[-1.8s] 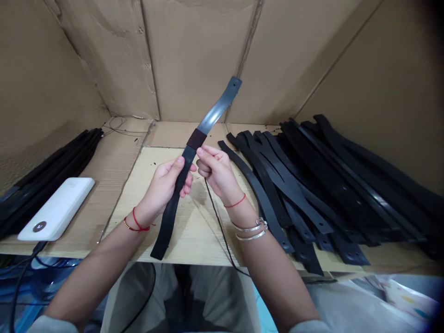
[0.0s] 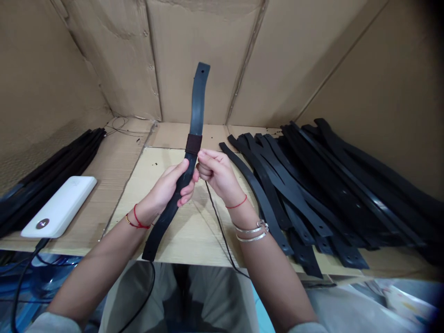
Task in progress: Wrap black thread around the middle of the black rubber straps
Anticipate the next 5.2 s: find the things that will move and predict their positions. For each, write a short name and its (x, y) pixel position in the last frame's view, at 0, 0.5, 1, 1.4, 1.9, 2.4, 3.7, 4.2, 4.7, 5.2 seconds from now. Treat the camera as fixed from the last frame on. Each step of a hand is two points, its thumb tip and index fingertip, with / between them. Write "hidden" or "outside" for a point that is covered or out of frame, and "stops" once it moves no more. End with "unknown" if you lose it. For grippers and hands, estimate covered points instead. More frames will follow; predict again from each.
left hand: (189, 159)/(196, 178) (191, 161)/(202, 182) (197, 167)/(195, 172) (193, 160)/(198, 172) (187, 159)/(191, 179) (200, 167)/(193, 174) (206, 178)/(194, 179) (197, 174)/(193, 180) (190, 161)/(195, 172) (204, 177)/(194, 174)
right hand: (199, 152)/(204, 164) (201, 155)/(190, 156) (197, 153)/(195, 156) (202, 150)/(205, 160) (201, 151)/(195, 158) (195, 153)/(193, 163) (200, 151)/(189, 154) (200, 152)/(210, 166) (200, 152)/(206, 163) (200, 154)/(191, 156)

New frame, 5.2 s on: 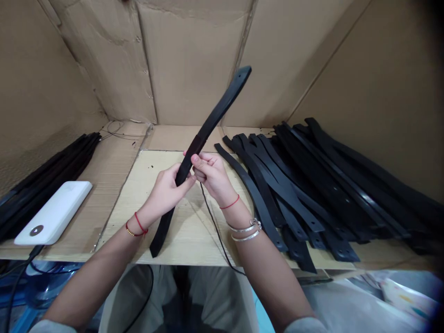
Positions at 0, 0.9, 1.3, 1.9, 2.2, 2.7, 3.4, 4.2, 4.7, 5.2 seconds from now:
left hand: (198, 178)/(189, 175) (188, 166)/(193, 180) (195, 172)/(196, 176) (194, 172)/(197, 182) (185, 161)/(191, 176) (197, 173)/(189, 173) (194, 168)/(187, 174) (190, 164)/(196, 176) (184, 162)/(194, 183) (190, 189)/(186, 180)
right hand: (193, 156)/(185, 157) (197, 151)/(203, 165) (200, 152)/(193, 159) (193, 153)/(200, 165) (195, 151)/(201, 164) (193, 154)/(188, 153) (196, 153)/(190, 153) (194, 149)/(197, 165) (199, 154)/(186, 157) (193, 154)/(192, 162)

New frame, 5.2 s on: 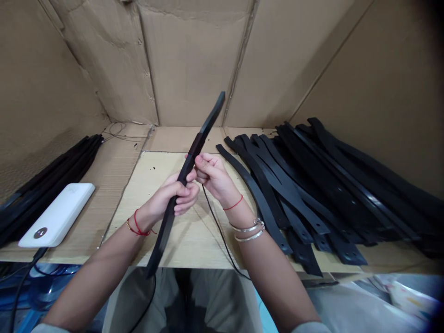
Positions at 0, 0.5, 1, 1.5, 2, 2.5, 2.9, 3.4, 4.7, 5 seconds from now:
curved black rubber strap: (191, 160) (193, 154) (197, 153) (194, 157) (198, 153) (197, 156) (193, 157) (195, 151) (196, 154) (198, 156)
left hand: (193, 192)/(189, 182) (188, 164)/(196, 173) (194, 168)/(199, 176) (193, 189)/(189, 187) (191, 170)/(200, 179) (201, 179)/(195, 181) (196, 190)/(186, 186) (189, 166)/(194, 176) (200, 173)/(195, 182) (196, 178)/(193, 191)
right hand: (196, 156)/(194, 164) (196, 154)/(204, 165) (201, 155)/(198, 161) (196, 156)/(201, 165) (204, 152)/(196, 157) (202, 153)/(207, 163) (196, 155)/(199, 162) (199, 153)/(204, 161) (198, 152)/(207, 164) (204, 157)/(189, 155)

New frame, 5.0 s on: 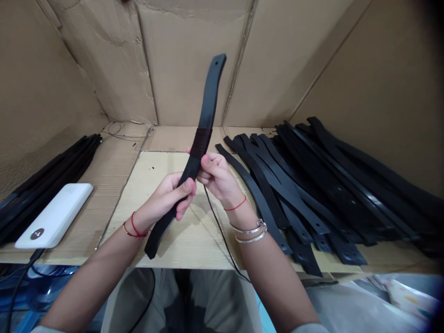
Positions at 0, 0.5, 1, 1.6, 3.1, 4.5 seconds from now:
curved black rubber strap: (196, 155) (194, 155) (190, 158) (196, 155) (189, 157) (186, 152)
left hand: (194, 178)/(191, 191) (195, 180)/(187, 182) (190, 180)/(185, 187) (185, 165)/(188, 189) (186, 167)/(195, 187) (179, 159)/(185, 177)
right hand: (201, 156)/(187, 155) (198, 154)/(190, 157) (196, 155)/(207, 167) (198, 157)/(184, 152) (189, 156)/(188, 164) (192, 154)/(187, 153)

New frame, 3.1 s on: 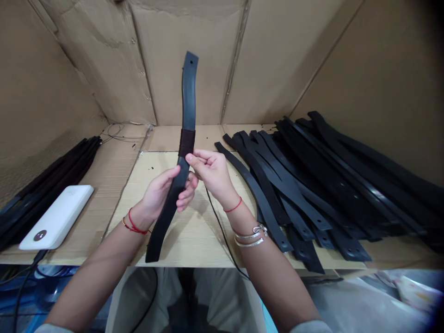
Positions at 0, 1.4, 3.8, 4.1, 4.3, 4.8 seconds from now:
curved black rubber strap: (185, 156) (183, 151) (194, 158) (195, 154) (199, 156) (199, 153)
black thread: (219, 223) (218, 226) (224, 232) stops
left hand: (182, 166)/(192, 186) (176, 159)/(183, 176) (193, 184)/(177, 196) (194, 185)/(178, 189) (200, 190)/(184, 193) (196, 187)/(177, 187)
right hand: (184, 154)/(185, 163) (188, 153)/(184, 152) (196, 159)/(188, 153) (196, 158)/(189, 154) (199, 155)/(197, 160) (199, 157)/(194, 152)

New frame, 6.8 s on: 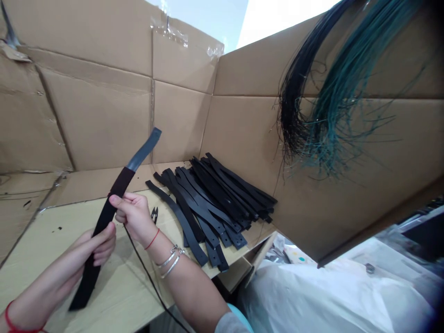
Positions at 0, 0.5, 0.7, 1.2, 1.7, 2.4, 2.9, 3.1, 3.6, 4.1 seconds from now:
curved black rubber strap: (113, 201) (116, 196) (114, 199) (109, 202) (117, 197) (116, 192) (110, 193) (113, 194) (112, 195) (117, 192)
left hand: (117, 225)/(102, 241) (116, 227)/(103, 233) (106, 224)/(104, 243) (113, 226)/(98, 244) (118, 225)/(107, 232) (114, 215)/(113, 223) (110, 216)/(106, 222) (109, 214)/(119, 229) (109, 215)/(116, 228) (118, 220)/(108, 224)
right hand: (110, 199)/(113, 203) (110, 200)/(112, 200) (110, 200)/(108, 198) (109, 201)/(107, 197) (112, 196)/(110, 194) (115, 194)/(117, 194) (112, 196)/(113, 192) (111, 196)/(115, 204) (115, 194)/(108, 199) (113, 193)/(112, 197)

